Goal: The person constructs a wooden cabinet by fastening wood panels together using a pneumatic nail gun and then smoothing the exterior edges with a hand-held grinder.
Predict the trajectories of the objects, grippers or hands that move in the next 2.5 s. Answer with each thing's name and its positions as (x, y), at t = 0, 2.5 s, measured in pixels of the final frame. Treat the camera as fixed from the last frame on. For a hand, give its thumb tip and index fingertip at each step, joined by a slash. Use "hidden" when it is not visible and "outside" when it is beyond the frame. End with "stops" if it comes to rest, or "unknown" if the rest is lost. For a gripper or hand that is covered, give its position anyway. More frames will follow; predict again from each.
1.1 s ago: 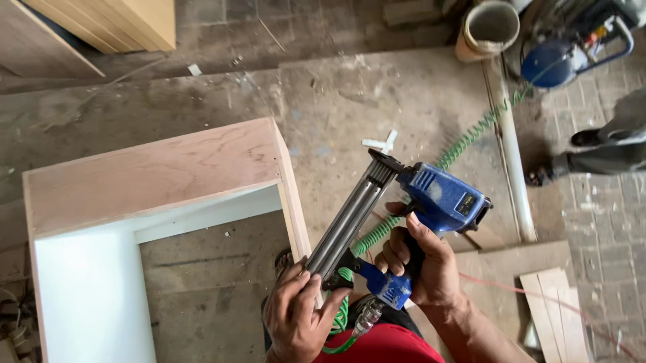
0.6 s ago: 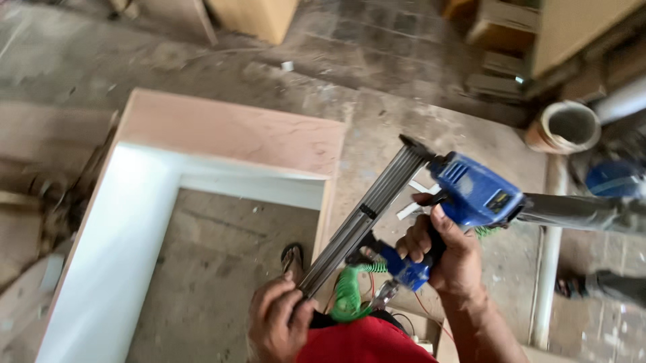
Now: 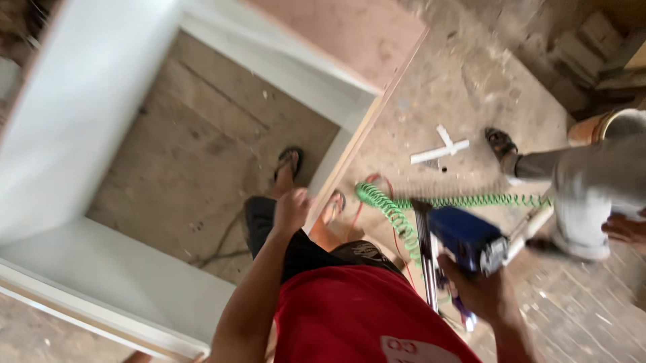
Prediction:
blue pneumatic nail gun: (459, 247) outside
left hand: (312, 200)/(307, 196) (179, 244)/(186, 242)
right hand: (445, 266)/(457, 257) outside

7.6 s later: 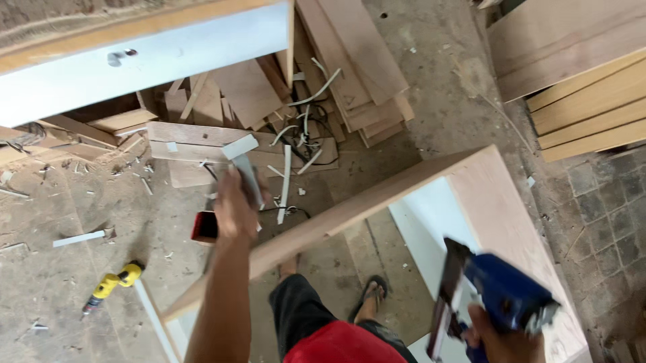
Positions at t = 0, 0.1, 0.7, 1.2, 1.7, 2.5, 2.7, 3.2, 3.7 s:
blue pneumatic nail gun: (495, 297) (516, 290) outside outside outside outside outside outside outside
silver strip of brad nails: (248, 179) (287, 215) (590, 344) (612, 337) (604, 329) (612, 337) (619, 321) (617, 325) (617, 342)
left hand: (229, 175)/(253, 176) (273, 210)/(281, 218) (580, 359)/(574, 347) (591, 346)/outside (623, 354)/(573, 316) outside outside outside outside
right hand: (472, 308)/(482, 321) (494, 301)/(497, 324) outside/(624, 353) outside/(636, 356) outside outside/(645, 337) outside outside/(621, 344) outside

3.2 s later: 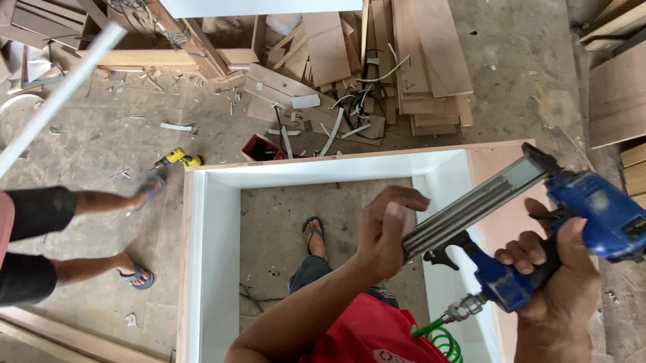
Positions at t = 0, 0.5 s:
left hand: (394, 207)/(427, 215) (345, 208)/(394, 210)
right hand: (580, 227)/(529, 210) (565, 233)/(516, 215)

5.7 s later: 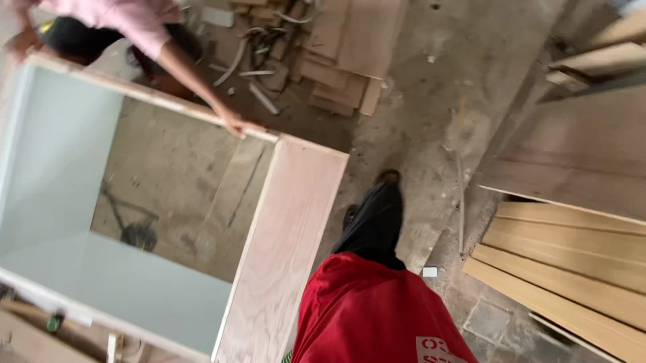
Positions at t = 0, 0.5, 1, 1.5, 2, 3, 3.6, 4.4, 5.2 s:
blue pneumatic nail gun: hidden hidden (342, 247) (338, 102) (342, 60) (314, 41) (308, 65) (295, 100) (298, 107)

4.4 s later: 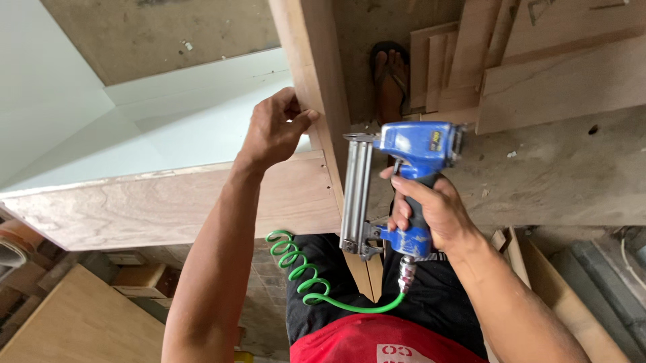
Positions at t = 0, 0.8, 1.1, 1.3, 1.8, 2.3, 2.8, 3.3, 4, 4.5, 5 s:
blue pneumatic nail gun: (402, 171) (392, 166) (391, 166) (392, 167) (394, 117) (390, 106) (391, 109) (390, 13) (385, 2) (378, 9) outside
left hand: (313, 118)/(303, 121) (312, 120)/(307, 117) (312, 119)/(307, 117) (311, 121)/(305, 119) (291, 20)/(277, 34) (291, 19)/(275, 38) (289, 21)/(268, 40) outside outside outside outside
right hand: (395, 186)/(386, 184) (381, 175)/(373, 174) (380, 177)/(374, 176) (380, 179)/(376, 179) (384, 133)/(372, 137) (378, 121)/(366, 127) (376, 126)/(368, 133) (375, 38)/(361, 46) (365, 25)/(354, 41) (361, 29)/(351, 39) outside

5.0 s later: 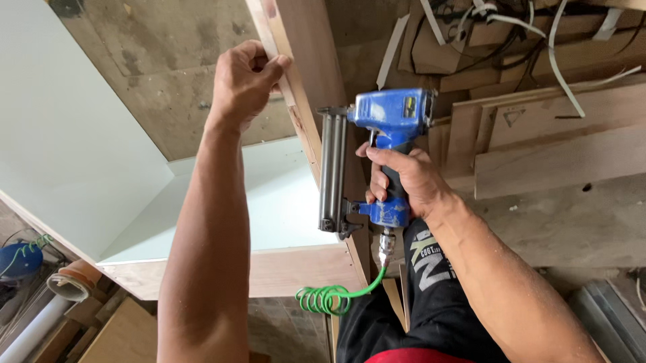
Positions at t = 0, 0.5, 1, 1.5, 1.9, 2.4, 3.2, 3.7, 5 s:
blue pneumatic nail gun: (382, 141) (378, 133) (376, 137) (369, 69) (365, 56) (364, 61) (456, 131) (446, 88) (355, 227)
green coiled air hose: (326, 299) (326, 299) (326, 299) (326, 299) (326, 299) (326, 299) (326, 299) (314, 261) hidden
left hand: (289, 64)/(280, 75) (289, 64)/(280, 77) (289, 66)/(265, 83) outside outside outside (245, 359)/(251, 360) (285, 289)/(313, 299) unknown
right hand: (371, 160)/(360, 160) (366, 149)/(356, 153) (365, 154)/(360, 160) (359, 90)/(348, 94) (352, 75)/(342, 82) (349, 81)/(342, 92) (444, 131)/(434, 126) (460, 90)/(443, 95) (357, 220)/(317, 217)

